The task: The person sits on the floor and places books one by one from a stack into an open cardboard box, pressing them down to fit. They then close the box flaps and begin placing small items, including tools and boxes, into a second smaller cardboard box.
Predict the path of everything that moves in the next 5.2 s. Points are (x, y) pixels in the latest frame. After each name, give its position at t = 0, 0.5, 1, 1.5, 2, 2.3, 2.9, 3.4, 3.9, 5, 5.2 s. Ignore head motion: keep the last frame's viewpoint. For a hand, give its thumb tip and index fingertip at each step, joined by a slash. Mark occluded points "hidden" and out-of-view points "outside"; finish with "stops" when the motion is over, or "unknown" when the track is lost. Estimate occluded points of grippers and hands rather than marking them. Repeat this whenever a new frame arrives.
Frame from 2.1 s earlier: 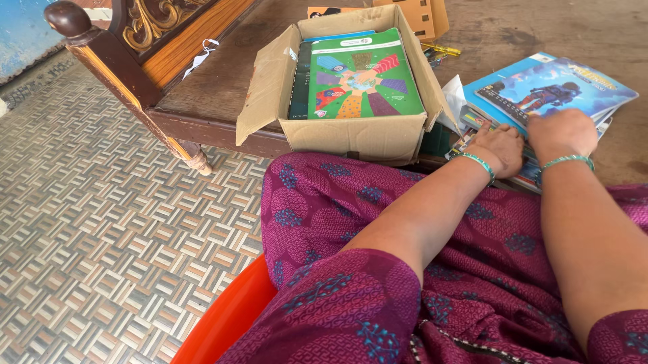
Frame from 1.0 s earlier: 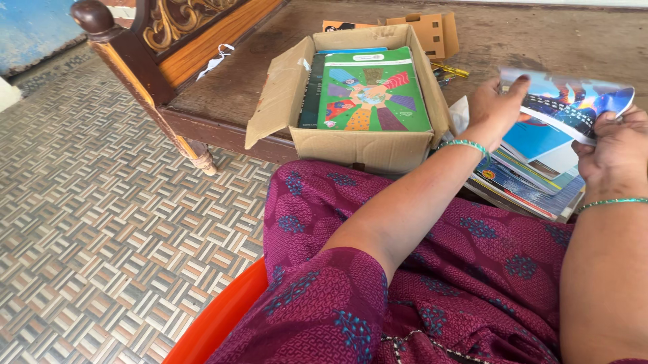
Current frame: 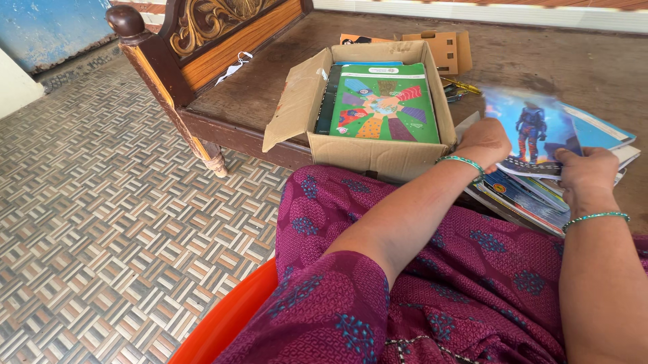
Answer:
astronaut cover notebook: (531, 129) (511, 54) (387, 102) (396, 105) stops
blue Bujji notebook with snow hikers: (599, 131) (599, 131) (599, 131) (599, 131) (599, 131) (599, 131) (549, 133) (582, 138) (583, 134) (628, 102) (620, 192)
left hand: (502, 141)/(495, 145) (465, 70)/(450, 80) (353, 111)/(352, 111) (362, 116)/(357, 112) (369, 113)/(358, 108) (380, 115)/(351, 97) (469, 95)/(456, 76) (519, 156)/(510, 150) (524, 141)/(523, 144) (506, 122)/(514, 104) (511, 103)/(504, 93)
right hand: (555, 148)/(564, 152) (540, 93)/(565, 89) (423, 127)/(430, 122) (436, 129)/(452, 126) (447, 122)/(453, 116) (493, 132)/(508, 128) (525, 161)/(579, 171) (575, 192)/(603, 187) (596, 166)/(623, 186) (600, 148)/(623, 121) (612, 149)/(632, 125)

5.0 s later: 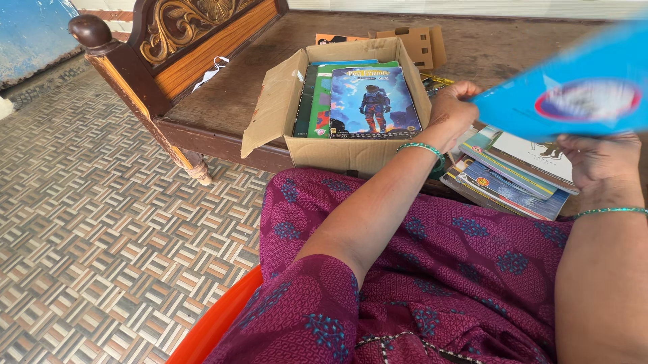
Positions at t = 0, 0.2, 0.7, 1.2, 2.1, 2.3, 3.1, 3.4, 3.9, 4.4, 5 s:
blue Bujji notebook with snow hikers: (572, 93) (572, 179) (561, 156) (442, 103) (336, 103) (335, 104) (332, 94) (331, 93) (331, 85) stops
left hand: (478, 114)/(485, 96) (482, 95)/(476, 85) (514, 117)/(518, 119) (404, 70)/(412, 70) (317, 92)/(317, 93) (320, 111)/(319, 104) (336, 127)/(314, 112) (333, 142)/(317, 118) (330, 123)/(313, 107) (322, 118)/(318, 113) (324, 117)/(318, 109)
right hand: (568, 134)/(587, 107) (580, 135)/(596, 110) (587, 117)/(597, 98) (515, 113)/(507, 108) (365, 130)/(377, 107) (375, 146)/(374, 111) (365, 137)/(373, 102) (362, 134)/(377, 100) (362, 121)/(380, 99) (364, 126)/(384, 100) (367, 128)/(390, 118)

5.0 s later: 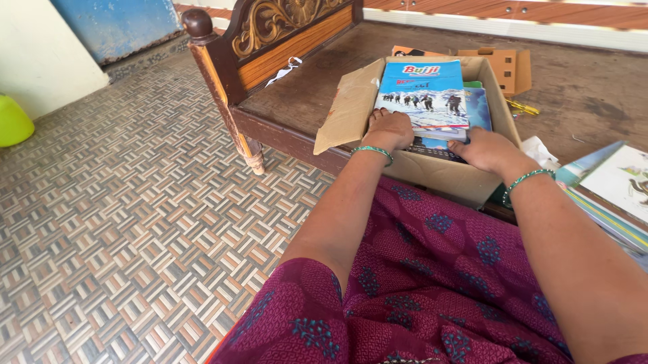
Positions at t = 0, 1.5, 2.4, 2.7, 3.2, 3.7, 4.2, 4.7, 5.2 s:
blue Bujji notebook with snow hikers: (422, 97) (399, 92) stops
green Best Friends spiral notebook: (623, 182) outside outside (629, 80) (467, 102) (463, 117) stops
left hand: (405, 127)/(397, 118) (632, 161)/(643, 133) (592, 76)/(582, 85) (552, 62)/(553, 62) (437, 102)/(429, 100) (429, 111)/(421, 111) (427, 114)/(418, 110) (427, 121)/(425, 118) (428, 123)/(428, 123)
right hand: (448, 144)/(472, 138) outside outside (641, 153)/(633, 157) (517, 126)/(513, 138) (501, 146)/(507, 149) (511, 145)/(518, 139) (503, 162)/(506, 141) (500, 162)/(507, 143)

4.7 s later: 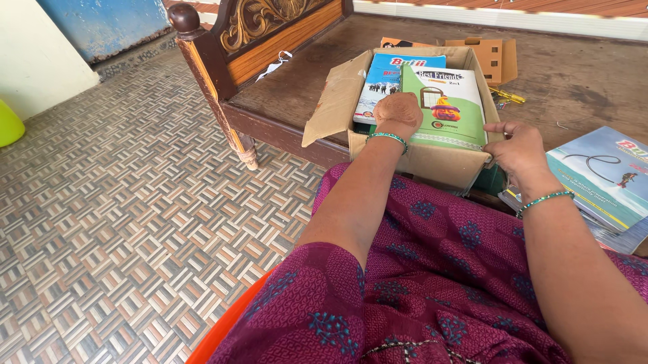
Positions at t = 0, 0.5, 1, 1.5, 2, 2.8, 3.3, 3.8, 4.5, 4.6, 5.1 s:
green Best Friends spiral notebook: (443, 106) (443, 108) (445, 107) (446, 107) (422, 135) stops
Bujji notebook with water jetpack rider: (605, 174) (605, 174) (605, 174) (605, 174) (631, 174) (625, 149) (627, 118) (512, 93) (409, 92) (412, 91) (420, 87)
left hand: (411, 111)/(410, 108) (412, 113)/(412, 113) (411, 112)/(411, 112) (408, 106)/(408, 105) (579, 153)/(588, 145) (571, 148)/(558, 133) (563, 139)/(568, 121) (474, 93)/(457, 103) (394, 100)/(383, 105) (392, 99)/(384, 104) (404, 118)/(392, 103)
right hand: (485, 149)/(487, 129) (481, 149)/(488, 131) (481, 147)/(486, 130) (515, 139)/(516, 135) (608, 192)/(642, 202) (635, 194)/(644, 192) (620, 171)/(603, 170) (561, 108)/(556, 131) (424, 145)/(462, 114) (429, 146)/(463, 132) (460, 124)/(463, 125)

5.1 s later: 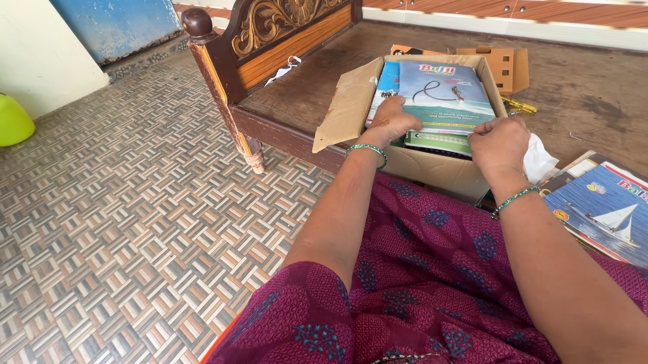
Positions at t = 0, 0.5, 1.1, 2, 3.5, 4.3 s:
Bujji notebook with water jetpack rider: (442, 97) (445, 98) (450, 99) (452, 101) (445, 94) (469, 102)
left hand: (418, 126)/(406, 111) (422, 130)/(410, 115) (419, 131)/(413, 114) (428, 161)/(420, 106) (405, 99)/(396, 101) (429, 113)/(429, 109)
right hand: (474, 133)/(477, 134) (474, 135)/(473, 138) (466, 138)/(473, 133) (450, 149)/(475, 133) (461, 142)/(455, 136) (562, 124)/(559, 119)

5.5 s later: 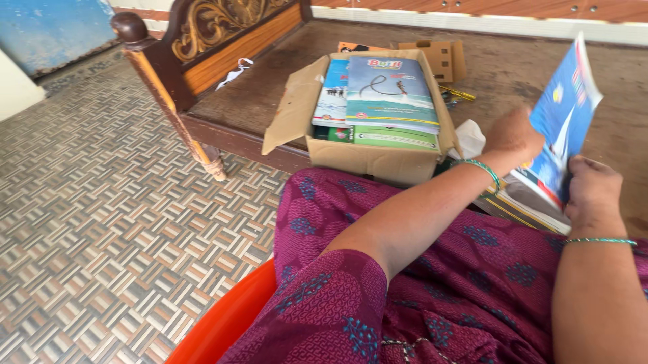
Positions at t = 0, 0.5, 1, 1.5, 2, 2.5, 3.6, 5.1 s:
blue Balaji sailboat notebook: (560, 121) (399, 83) (348, 109) (349, 109) (349, 109) (350, 108) (355, 105) (361, 107)
left hand: (532, 134)/(529, 126) (367, 90)/(361, 87) (326, 108)/(325, 107) (329, 92)/(324, 89) (354, 107)/(336, 98) (377, 127)/(336, 98) (396, 122)/(358, 99) (514, 189)/(492, 167)
right hand: (574, 153)/(573, 158) (432, 110)/(435, 114) (381, 123)/(397, 113) (378, 122)/(391, 112) (374, 130)/(386, 120) (373, 135)/(392, 121) (407, 135)/(403, 135) (554, 178)/(577, 189)

